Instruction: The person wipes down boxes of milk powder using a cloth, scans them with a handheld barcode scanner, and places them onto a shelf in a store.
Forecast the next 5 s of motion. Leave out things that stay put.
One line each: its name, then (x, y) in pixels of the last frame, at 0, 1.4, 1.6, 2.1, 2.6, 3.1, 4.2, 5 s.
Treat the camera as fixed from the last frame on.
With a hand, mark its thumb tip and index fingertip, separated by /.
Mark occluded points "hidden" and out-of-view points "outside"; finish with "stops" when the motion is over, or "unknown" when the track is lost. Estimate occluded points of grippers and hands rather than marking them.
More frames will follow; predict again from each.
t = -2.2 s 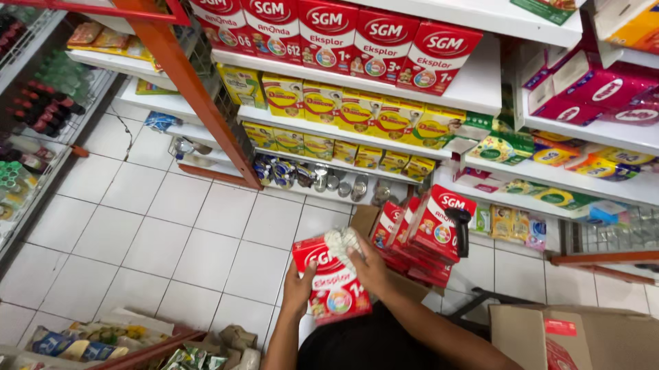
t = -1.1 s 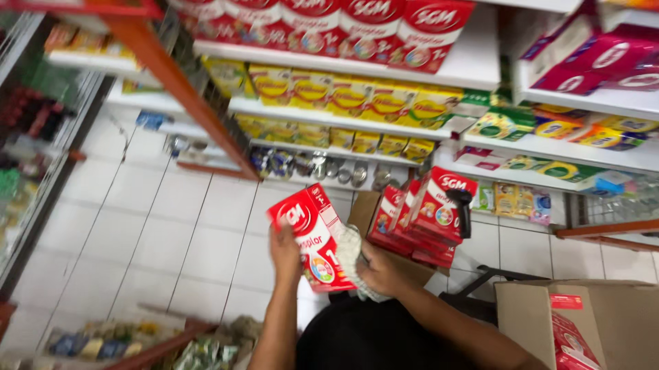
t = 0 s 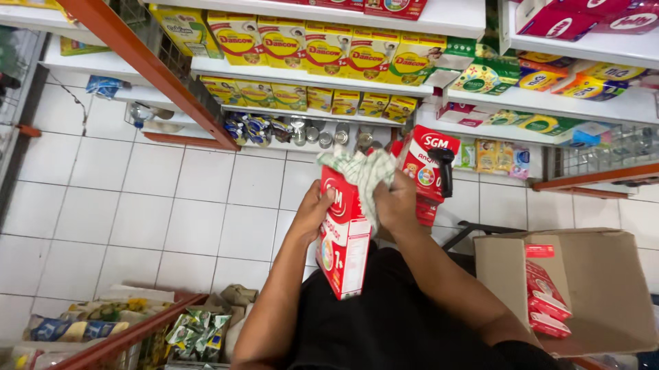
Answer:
red SGM Eksplor milk powder box: (343, 232) (318, 231) (312, 222) (309, 168) (289, 193) (268, 207) (326, 278) (277, 212)
white checked cloth: (362, 175) (348, 216) (364, 222) (342, 205) (334, 193) (321, 237) (327, 228) (337, 257)
left hand: (333, 190)/(336, 185) (331, 236)/(309, 202) (278, 216)/(275, 201) (293, 211)/(312, 195) (269, 205)/(289, 188) (284, 193)/(308, 181) (321, 230)/(340, 234) (271, 187)/(294, 175)
right hand: (373, 183)/(363, 170) (336, 204)/(324, 199) (344, 217)/(333, 208) (308, 244)/(297, 211) (329, 215)/(335, 183) (311, 251)/(300, 214) (313, 209)/(309, 193) (317, 265)/(307, 251)

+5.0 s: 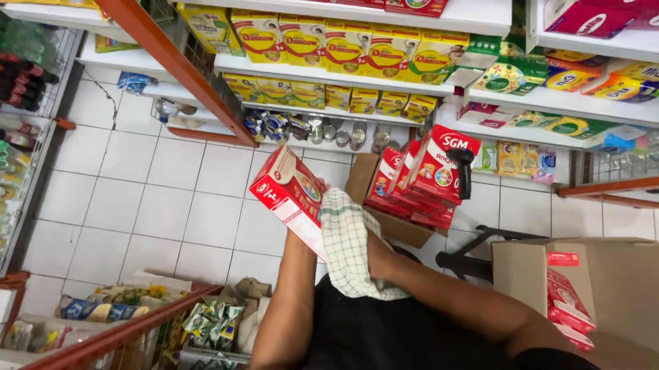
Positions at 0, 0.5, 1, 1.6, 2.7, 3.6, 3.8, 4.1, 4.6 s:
red SGM Eksplor milk powder box: (292, 199) (327, 211) (333, 191) (320, 210) (366, 166) (356, 130) (351, 124) (342, 114) (312, 98)
white checked cloth: (350, 245) (373, 227) (379, 227) (364, 222) (408, 173) (380, 173) (374, 164) (362, 153) hidden
black handheld barcode scanner: (462, 169) (462, 169) (462, 169) (462, 169) (457, 156) (440, 163) (428, 151) (420, 136) (458, 141)
left hand: (287, 174)/(309, 164) (294, 170)/(331, 156) (328, 189)/(311, 171) (313, 227)/(319, 207) (341, 168)/(354, 162) (331, 129)/(341, 123) (324, 122)/(336, 116) (315, 110)/(328, 104) (295, 106)/(297, 96)
right hand: (330, 253)/(321, 238) (348, 212)/(337, 202) (360, 212)/(345, 206) (366, 197)/(350, 192) (453, 165)/(468, 159) (436, 185)/(441, 168) (425, 176)/(431, 156) (413, 161)/(420, 141) (445, 147)/(456, 148)

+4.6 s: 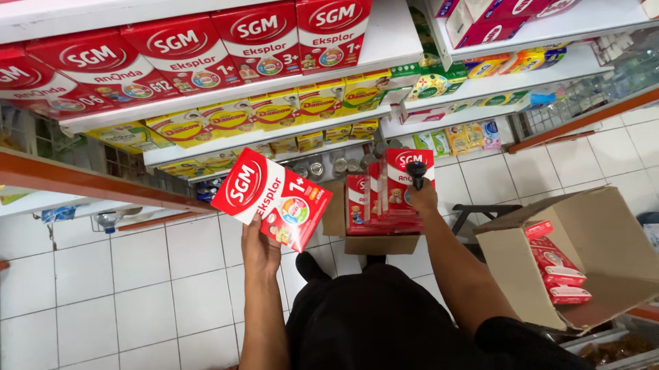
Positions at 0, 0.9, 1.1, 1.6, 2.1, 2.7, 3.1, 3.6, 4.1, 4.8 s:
red SGM Eksplor milk powder box: (272, 198) (322, 180) (346, 171) (353, 122) (331, 42) (342, 41) (340, 38) (339, 37) (334, 38) (322, 25)
white checked cloth: hidden hidden hidden (318, 153) (288, 115) (287, 108) (288, 105) (284, 108) (316, 94) (320, 108)
black handheld barcode scanner: (417, 174) (411, 167) (418, 171) (431, 196) hidden hidden hidden hidden hidden hidden
left hand: (258, 215)/(255, 200) (304, 193)/(302, 179) (327, 180)/(322, 166) (325, 142)/(306, 135) (330, 83)/(319, 81) (323, 80)/(317, 81) (316, 72)/(311, 76) (316, 74)/(309, 70) (318, 80)/(306, 67) (320, 84)/(303, 59)
right hand: (408, 183)/(418, 180) (410, 176)/(426, 168) (403, 183)/(398, 177) (379, 148)/(382, 123) (350, 65)/(364, 35) (354, 60)/(366, 41) (349, 57)/(361, 39) (344, 52)/(358, 34) (342, 50)/(356, 37) (335, 41)/(351, 17)

